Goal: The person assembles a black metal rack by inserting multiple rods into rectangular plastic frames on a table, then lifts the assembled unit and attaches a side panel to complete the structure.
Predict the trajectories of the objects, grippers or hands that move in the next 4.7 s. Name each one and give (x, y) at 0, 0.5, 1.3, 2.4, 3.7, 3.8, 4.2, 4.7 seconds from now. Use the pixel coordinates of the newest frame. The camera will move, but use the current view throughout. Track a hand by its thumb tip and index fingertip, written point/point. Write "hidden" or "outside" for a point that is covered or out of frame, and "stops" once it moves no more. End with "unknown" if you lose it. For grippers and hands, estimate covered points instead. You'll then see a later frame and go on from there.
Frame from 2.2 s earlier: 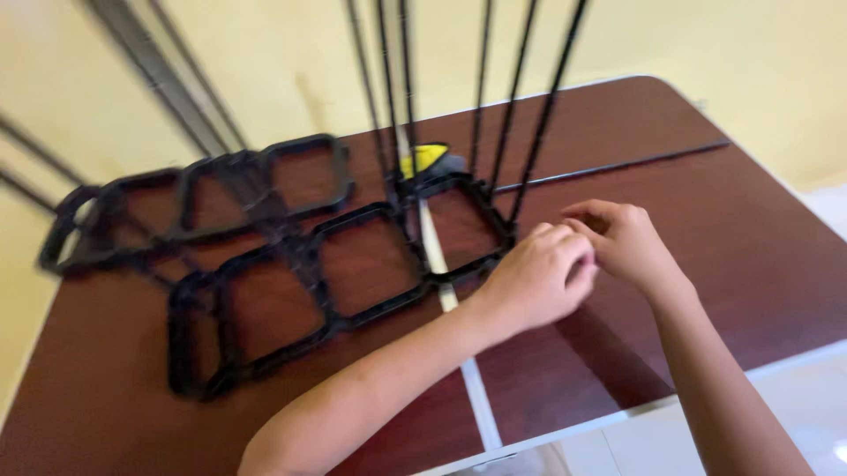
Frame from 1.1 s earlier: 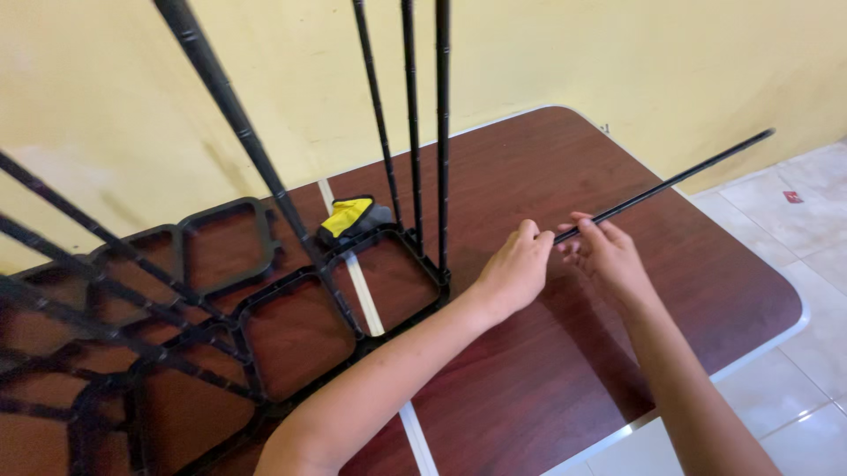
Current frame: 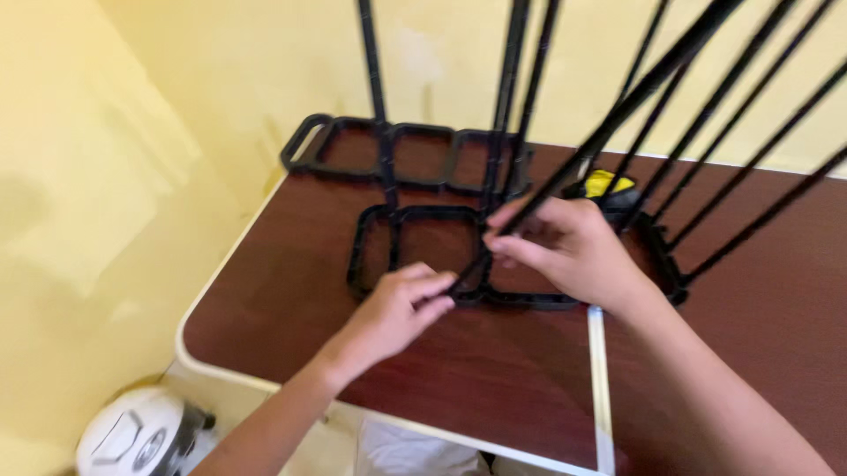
black metal rod: (596, 139) (353, 145) (343, 128) (363, 114) (339, 147) (345, 149) (351, 149) (363, 156)
left hand: (451, 302)/(453, 277) (370, 279)/(372, 266) (373, 284)/(368, 269) (379, 281)/(382, 275) (381, 281)/(375, 274) stops
right hand: (501, 242)/(497, 224) (349, 221)/(358, 203) (352, 238)/(359, 227) (361, 241)/(363, 235) (359, 250)/(360, 246) (355, 249)/(356, 242) (361, 252)/(362, 240) (368, 263)/(365, 250)

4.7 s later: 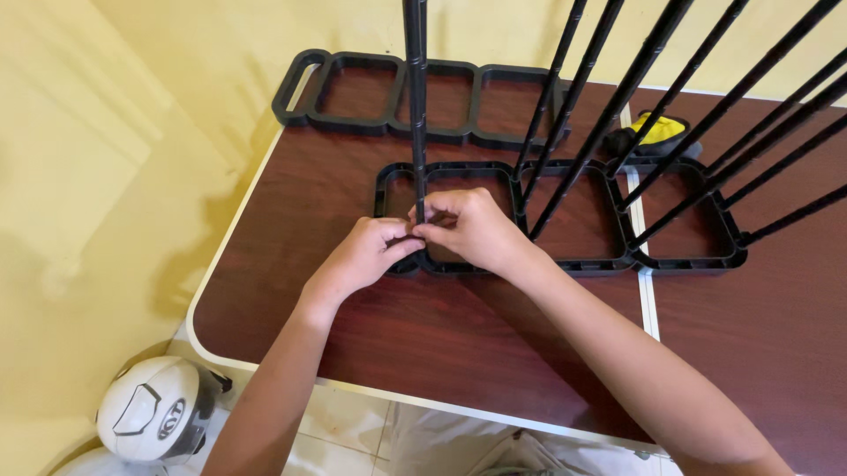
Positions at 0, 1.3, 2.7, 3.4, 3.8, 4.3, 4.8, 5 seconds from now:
black metal rod: (417, 106) (361, 102) (418, 35) outside hidden hidden hidden hidden
black rack frame with rods: (556, 218) (567, 227) (578, 212) (681, 75) (788, 9) (810, 7) outside outside
left hand: (422, 245)/(419, 238) (618, 285)/(627, 265) (507, 249)/(510, 262) (602, 78)/(597, 67) (779, 89)/(776, 94) (794, 97)/(778, 106) (756, 65)/(741, 87) (732, 38)/(720, 66)
right hand: (417, 231)/(413, 217) (701, 288)/(691, 256) (672, 275)/(674, 256) (702, 208)/(716, 191) (733, 181)/(757, 156) (732, 207)/(741, 174) outside outside

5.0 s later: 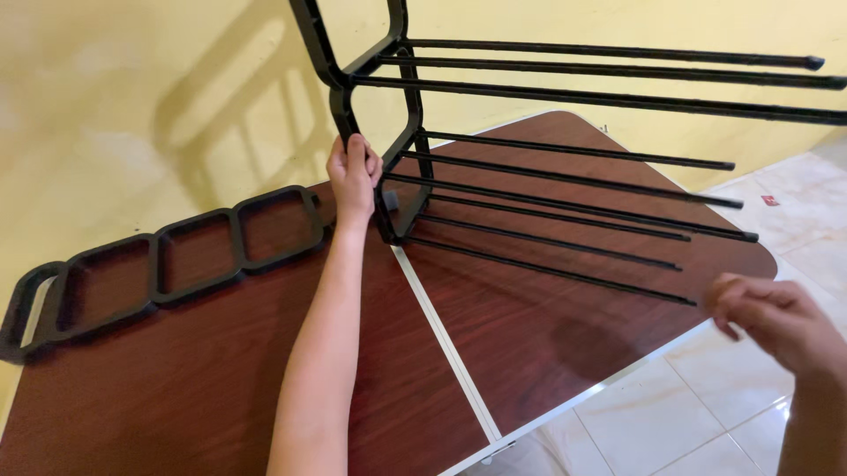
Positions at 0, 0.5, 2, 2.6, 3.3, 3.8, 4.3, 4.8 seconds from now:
black rack frame with rods: (371, 77) (396, 47) (452, 67) (392, 98) (368, 85) (376, 113) (271, 167) (141, 37)
left hand: (356, 133)/(365, 150) (347, 101)/(365, 129) (235, 229)/(268, 223) (276, 306)/(268, 267) (241, 264)/(216, 222) (101, 309)/(124, 290) (143, 312)/(138, 305) (156, 314)/(145, 308)
right hand: (734, 306)/(721, 315) (703, 207)/(694, 226) (499, 108)/(507, 104) (488, 152)/(495, 153) (477, 157)/(484, 164) (478, 150)/(478, 154) (484, 172)/(479, 201) (484, 174)/(478, 205)

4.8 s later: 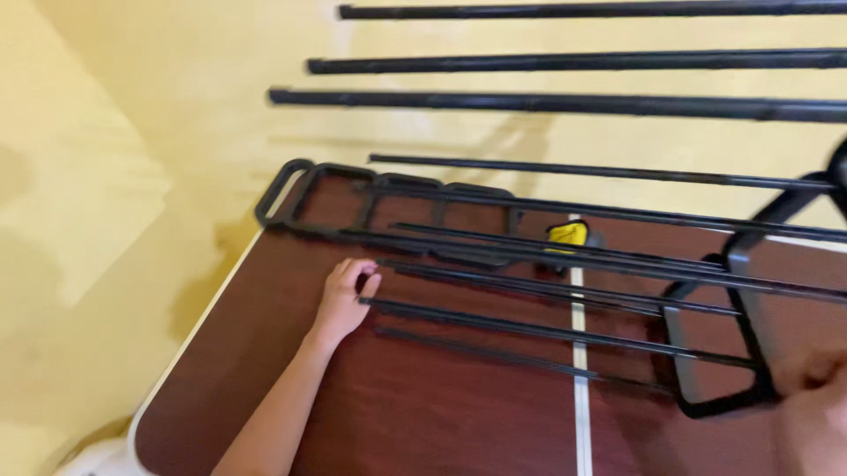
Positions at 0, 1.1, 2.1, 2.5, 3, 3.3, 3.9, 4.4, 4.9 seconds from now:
black plastic side panel: (390, 212) (375, 215) (317, 148) (357, 160) (359, 175) (344, 182) (320, 172) (177, 74) (183, 81)
left hand: (377, 275)/(373, 265) (360, 235)/(336, 232) (285, 201)/(293, 158) (317, 207)/(329, 174) (322, 206)/(333, 180) (302, 210)/(311, 191) (262, 210)/(269, 178) (252, 79)/(191, 6) (109, 141)/(125, 103)
right hand: (826, 348)/(789, 377) outside outside outside (795, 177)/(755, 106) (704, 167)/(672, 125) (378, 44)/(383, 50) (207, 131)/(180, 88) (554, 208)/(536, 177)

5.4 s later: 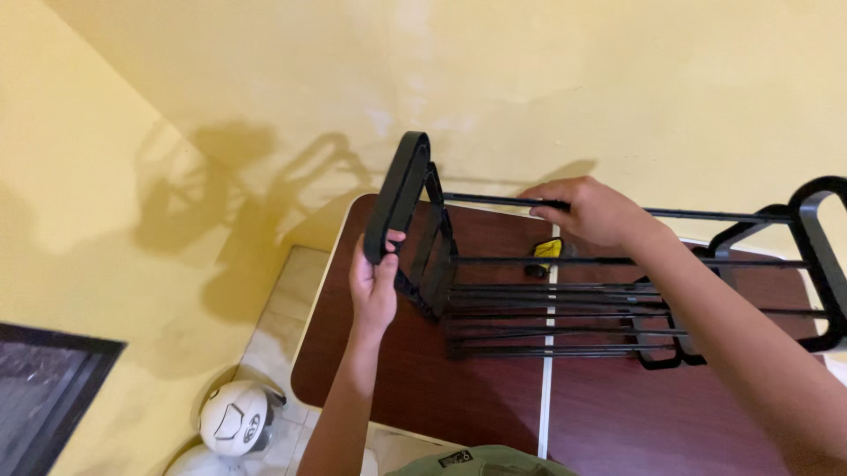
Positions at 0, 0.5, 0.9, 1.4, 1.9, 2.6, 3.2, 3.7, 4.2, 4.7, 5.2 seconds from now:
black metal rod: (633, 312) (642, 274) (655, 278) (652, 286) (653, 286) (643, 285) (643, 285) (643, 285) (643, 285) (643, 285) (640, 291)
black rack frame with rods: (735, 291) (751, 286) (760, 287) (758, 293) (760, 290) (748, 293) stops
black plastic side panel: (413, 231) (431, 218) (455, 218) (456, 224) (456, 220) (451, 222) (449, 224) (448, 225) (450, 226) stops
left hand: (393, 253)/(391, 246) (439, 253)/(432, 240) (457, 257)/(449, 244) (409, 205)/(445, 205) (473, 190)/(475, 157) (463, 191)/(464, 166) (463, 192)/(465, 168) (463, 193)/(474, 182) (464, 194)/(472, 189) (468, 195)/(477, 170) (466, 195)/(470, 168)
right hand: (533, 216)/(521, 199) (564, 181)/(555, 162) (561, 194)/(551, 175) (557, 198)/(545, 182) (555, 197)/(543, 181) (498, 254)/(491, 223) (512, 243)/(487, 220) (514, 241)/(489, 219) (513, 237)/(490, 214) (524, 234)/(499, 209) (482, 289)/(468, 252)

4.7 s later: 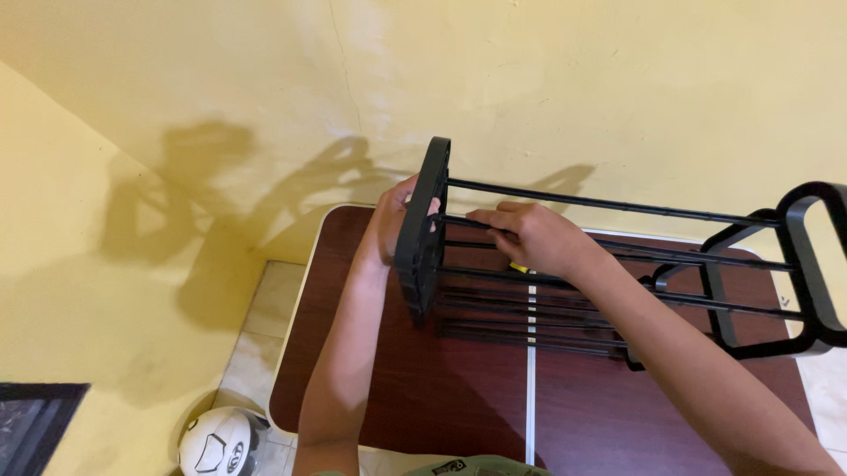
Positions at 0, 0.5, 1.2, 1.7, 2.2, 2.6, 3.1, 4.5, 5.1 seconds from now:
left hand: (438, 200)/(448, 173) (437, 198)/(440, 170) (432, 201)/(429, 167) (440, 205)/(436, 171) (444, 208)/(441, 173) stops
right hand: (498, 239)/(471, 213) (457, 298)/(441, 260) (458, 275)/(441, 256) (449, 281)/(445, 261) (480, 241)/(476, 225) (482, 201)/(467, 176) (489, 197)/(461, 177) (459, 199)/(452, 182) (466, 192)/(466, 177)

